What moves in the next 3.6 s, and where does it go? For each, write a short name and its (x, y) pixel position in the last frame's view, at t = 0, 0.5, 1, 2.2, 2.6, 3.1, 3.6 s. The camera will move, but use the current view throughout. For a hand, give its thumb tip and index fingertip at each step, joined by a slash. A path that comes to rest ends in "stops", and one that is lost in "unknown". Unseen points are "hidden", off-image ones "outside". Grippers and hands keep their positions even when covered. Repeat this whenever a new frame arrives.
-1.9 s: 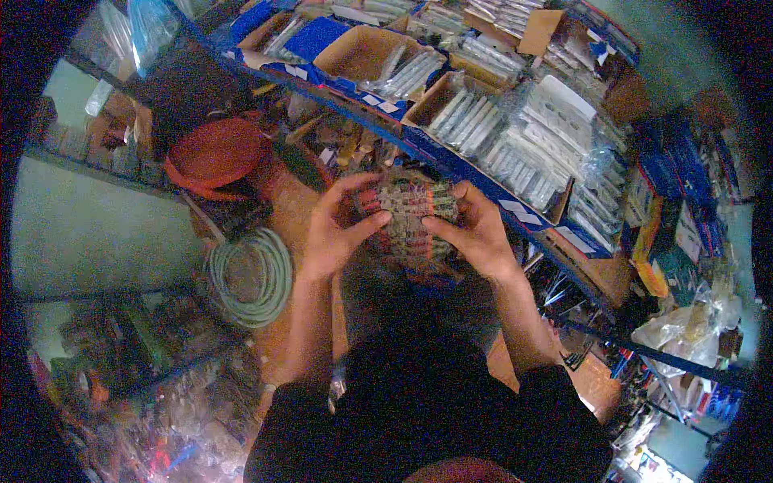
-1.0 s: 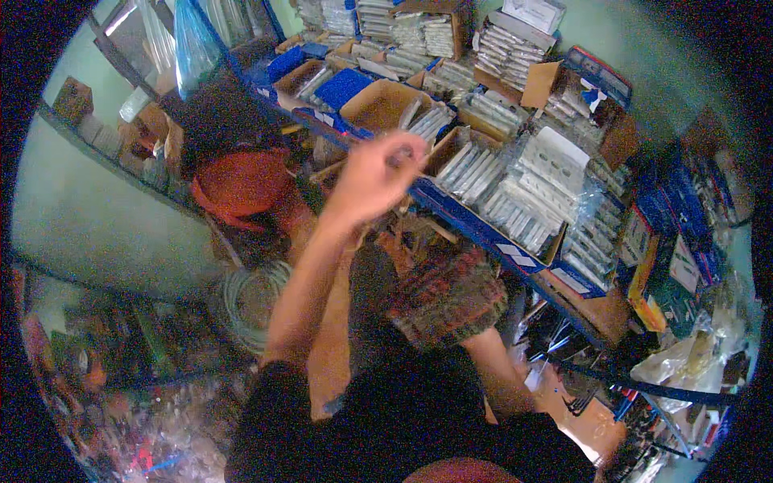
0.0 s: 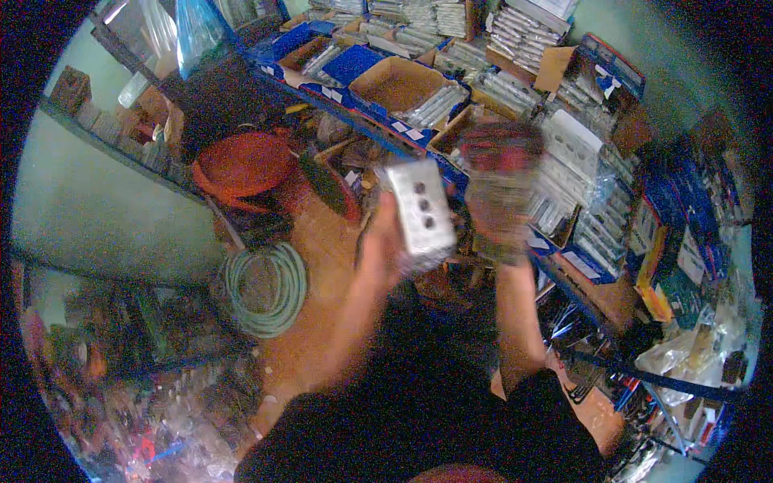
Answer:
multicoloured woven cloth: (500, 187) (404, 221) (396, 243) (450, 283) (306, 206) (463, 231) (403, 179)
white switch plate in plastic wrap: (422, 208) (410, 196) (398, 182) (444, 238) (458, 227) (496, 219) (535, 211)
left hand: (383, 190)/(423, 180) (366, 214)/(410, 182) (350, 215)/(381, 184) (422, 304)/(422, 239) (310, 224)/(296, 202) (465, 280)/(470, 231) (392, 200)/(406, 192)
right hand: (495, 185)/(488, 167) (414, 226)/(429, 169) (399, 266)/(396, 209) (463, 221)/(432, 200) (490, 200)/(451, 177) (500, 221)/(464, 190) (571, 212)/(548, 174)

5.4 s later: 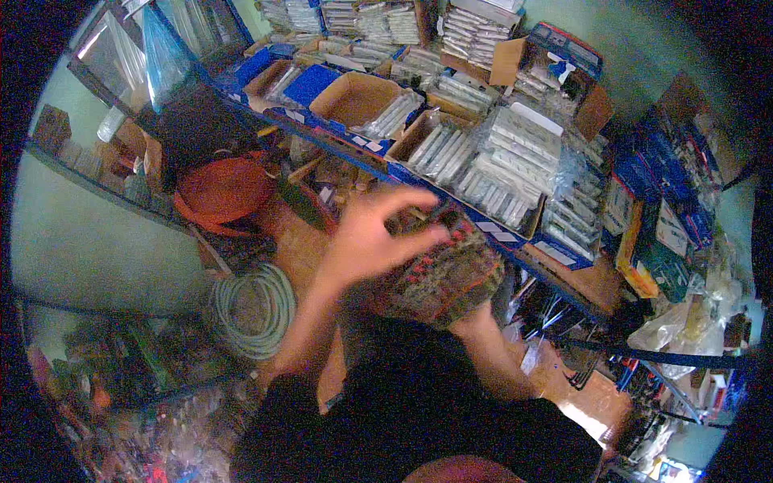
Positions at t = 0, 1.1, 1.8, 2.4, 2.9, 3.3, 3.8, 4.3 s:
multicoloured woven cloth: (441, 275) (450, 191) (371, 254) (427, 292) (373, 264) (439, 199) (460, 220) (469, 228)
white switch plate in plastic wrap: hidden (394, 192) (340, 195) (442, 220) (449, 222) hidden hidden hidden
left hand: (433, 220)/(428, 197) (356, 197)/(359, 184) (321, 212)/(341, 189) (429, 265)/(434, 208) (371, 273)/(369, 254) (428, 255)/(435, 218) (451, 271)/(455, 226) (456, 273)/(455, 230)
right hand: (495, 250)/(445, 240) (447, 216)/(432, 183) (385, 272)/(368, 245) (437, 226)/(430, 215) (484, 203)/(443, 178) (474, 201)/(427, 191) (490, 210)/(449, 190) (513, 208)/(471, 185)

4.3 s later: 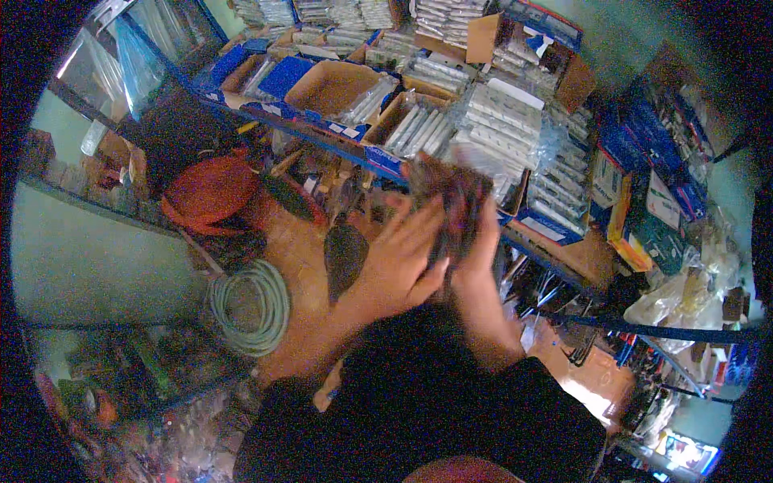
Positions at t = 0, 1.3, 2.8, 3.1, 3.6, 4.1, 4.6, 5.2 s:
multicoloured woven cloth: (449, 208) (412, 261) (381, 240) (365, 240) (423, 281) (439, 281) (439, 261) (344, 219)
white switch plate in plastic wrap: hidden hidden hidden hidden hidden (367, 101) (285, 115) (355, 182)
left hand: (439, 255)/(435, 211) (365, 247)/(376, 225) (379, 246)/(378, 238) (357, 243)/(354, 231) (415, 288)/(423, 255) (365, 91)/(356, 91) (266, 116)/(296, 94) (314, 223)/(342, 198)
right hand: (494, 184)/(448, 163) (434, 220)/(435, 161) (383, 241)/(394, 220) (425, 230)/(414, 222) (449, 259)/(423, 246) (461, 260)/(439, 242) (488, 235)/(449, 211) (347, 240)/(346, 191)

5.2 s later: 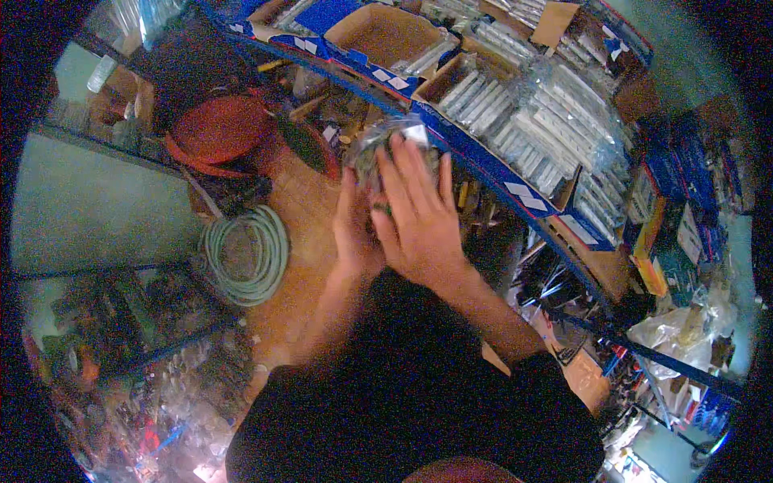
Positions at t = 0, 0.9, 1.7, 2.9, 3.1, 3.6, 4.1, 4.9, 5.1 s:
multicoloured woven cloth: (384, 179) (409, 249) (457, 241) (415, 193) (400, 156) (419, 261) (419, 241) (318, 134) (323, 151)
white switch plate in plastic wrap: (401, 139) (348, 150) (437, 184) (414, 240) (406, 228) (417, 186) (427, 190) (367, 190) (438, 84)
left hand: (346, 178)/(381, 154) (325, 146)/(326, 113) (404, 249)/(402, 200) (424, 196)/(432, 165) (394, 168)/(396, 140) (405, 277)/(422, 247) (405, 259)/(430, 226) (323, 160)/(321, 135) (322, 174)/(314, 150)
right hand: (383, 204)/(392, 147) (443, 248)/(433, 209) (485, 183)/(443, 164) (417, 221)/(415, 192) (403, 241)/(405, 195) (452, 163)/(406, 150) (462, 178)/(418, 162) (362, 209)/(370, 148) (435, 116)/(446, 69)

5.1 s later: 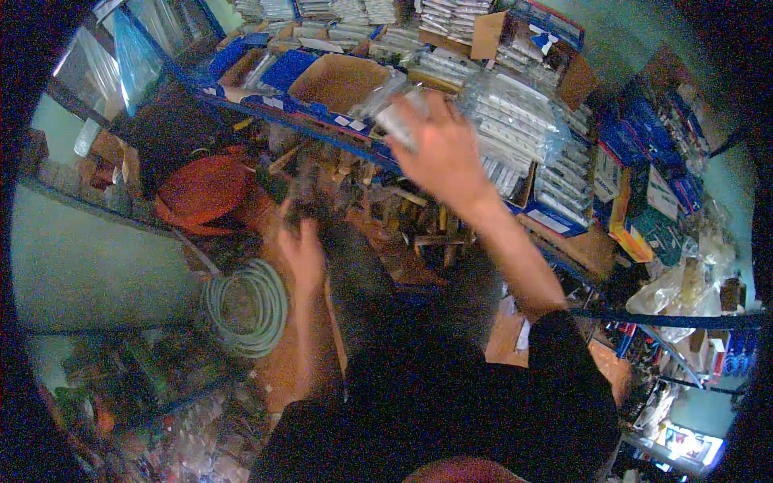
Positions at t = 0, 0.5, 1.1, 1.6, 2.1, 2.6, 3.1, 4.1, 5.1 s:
multicoloured woven cloth: (308, 193) (369, 202) (429, 233) (389, 238) (389, 244) (396, 247) (355, 226) (454, 266) (336, 194)
white switch plate in plastic wrap: (399, 118) (436, 130) stops
left hand: (309, 214)/(300, 193) (377, 227)/(371, 197) (427, 259)/(425, 223) (342, 190)/(343, 191) (365, 241)/(365, 227) (381, 244)/(379, 242) (354, 233)/(351, 221) (359, 73)/(356, 76) (305, 224)/(331, 198)
right hand: (399, 147)/(402, 104) (403, 225)/(412, 185) (473, 205)/(433, 191) (439, 228)/(415, 218) (413, 242)/(413, 226) (414, 238)/(419, 213) (441, 229)/(426, 217) (485, 242)/(454, 223) (332, 227)/(333, 171)

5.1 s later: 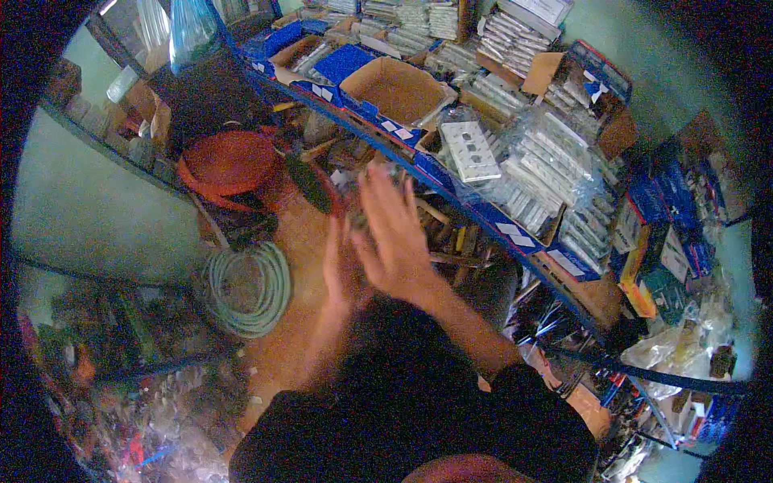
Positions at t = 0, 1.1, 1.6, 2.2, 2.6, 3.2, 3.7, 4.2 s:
multicoloured woven cloth: (368, 199) (416, 294) (422, 290) (402, 306) (341, 285) (403, 252) (412, 260) (422, 308)
white switch plate in plastic wrap: hidden (429, 245) (412, 247) (404, 260) (413, 260) (412, 284) (422, 270) (433, 256)
left hand: (331, 223)/(359, 201) (419, 268)/(427, 245) (357, 258)/(381, 236) (378, 330)/(380, 267) (334, 293)/(328, 263) (406, 272)/(400, 230) (401, 291)/(416, 244) (397, 318)/(427, 301)
right hand: (359, 231)/(369, 176) (428, 260)/(412, 246) (456, 234)/(429, 227) (440, 246)/(411, 241) (453, 239)/(420, 230) (435, 249)/(407, 243) (443, 249)/(413, 241) (468, 240)/(431, 235)

